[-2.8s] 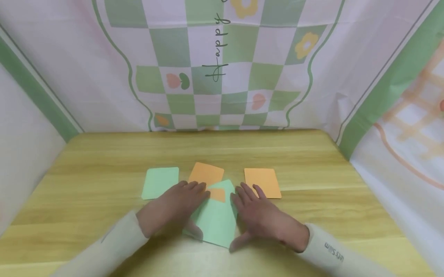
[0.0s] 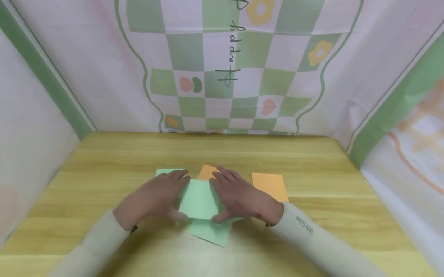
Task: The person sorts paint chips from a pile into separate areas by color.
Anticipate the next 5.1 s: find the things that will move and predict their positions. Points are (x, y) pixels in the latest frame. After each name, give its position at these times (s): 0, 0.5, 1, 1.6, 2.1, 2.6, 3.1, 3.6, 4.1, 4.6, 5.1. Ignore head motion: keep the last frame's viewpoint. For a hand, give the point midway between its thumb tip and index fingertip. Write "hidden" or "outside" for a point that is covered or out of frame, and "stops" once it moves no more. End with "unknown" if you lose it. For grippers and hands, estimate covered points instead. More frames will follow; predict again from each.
green paint chip: (201, 199) (181, 183) (172, 178) (163, 180) (162, 181) (164, 181) stops
green paint chip: (211, 229) (211, 229) (211, 229) (211, 229) (211, 229) (211, 229) (211, 229) (211, 229) (211, 229) (211, 229) (212, 216)
left hand: (198, 196) (181, 182) (173, 178) (168, 179) (168, 181) (168, 182) (175, 182) (197, 195) (209, 214) (211, 217) (212, 216)
right hand: (221, 201) (205, 184) (194, 178) (188, 181) (188, 183) (188, 185) (190, 179) (216, 188) (231, 209) (233, 224) (232, 225)

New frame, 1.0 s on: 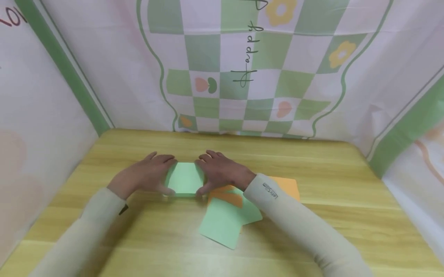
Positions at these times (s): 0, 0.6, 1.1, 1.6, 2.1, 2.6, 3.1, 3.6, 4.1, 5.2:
green paint chip: (185, 178) (177, 179) (177, 181) (178, 181) (182, 182) stops
green paint chip: (223, 223) (223, 223) (223, 223) (223, 223) (223, 223) (223, 223) (223, 223) (223, 223) (227, 220) (244, 208)
left hand: (185, 177) (180, 178) (180, 180) (180, 181) (187, 181) (209, 196) (220, 215) (222, 218) (222, 218) (236, 205)
right hand: (206, 178) (200, 181) (200, 183) (200, 185) (202, 179) (228, 190) (242, 212) (244, 228) (243, 228) (258, 211)

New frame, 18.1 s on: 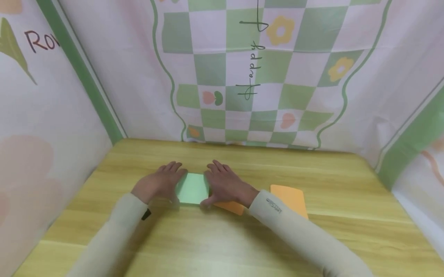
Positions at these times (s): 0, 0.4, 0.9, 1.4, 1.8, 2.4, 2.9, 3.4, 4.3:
orange paint chip: (231, 206) (231, 206) (231, 206) (231, 206) (231, 206) (236, 194) (235, 193) (240, 192) (268, 193)
left hand: (192, 189) (190, 185) (190, 185) (215, 188) (230, 191) (233, 192) (233, 194) (238, 194) (257, 197)
right hand: (213, 192) (210, 188) (208, 189) (228, 190) (247, 194) (251, 198) (251, 200) (256, 199) (279, 196)

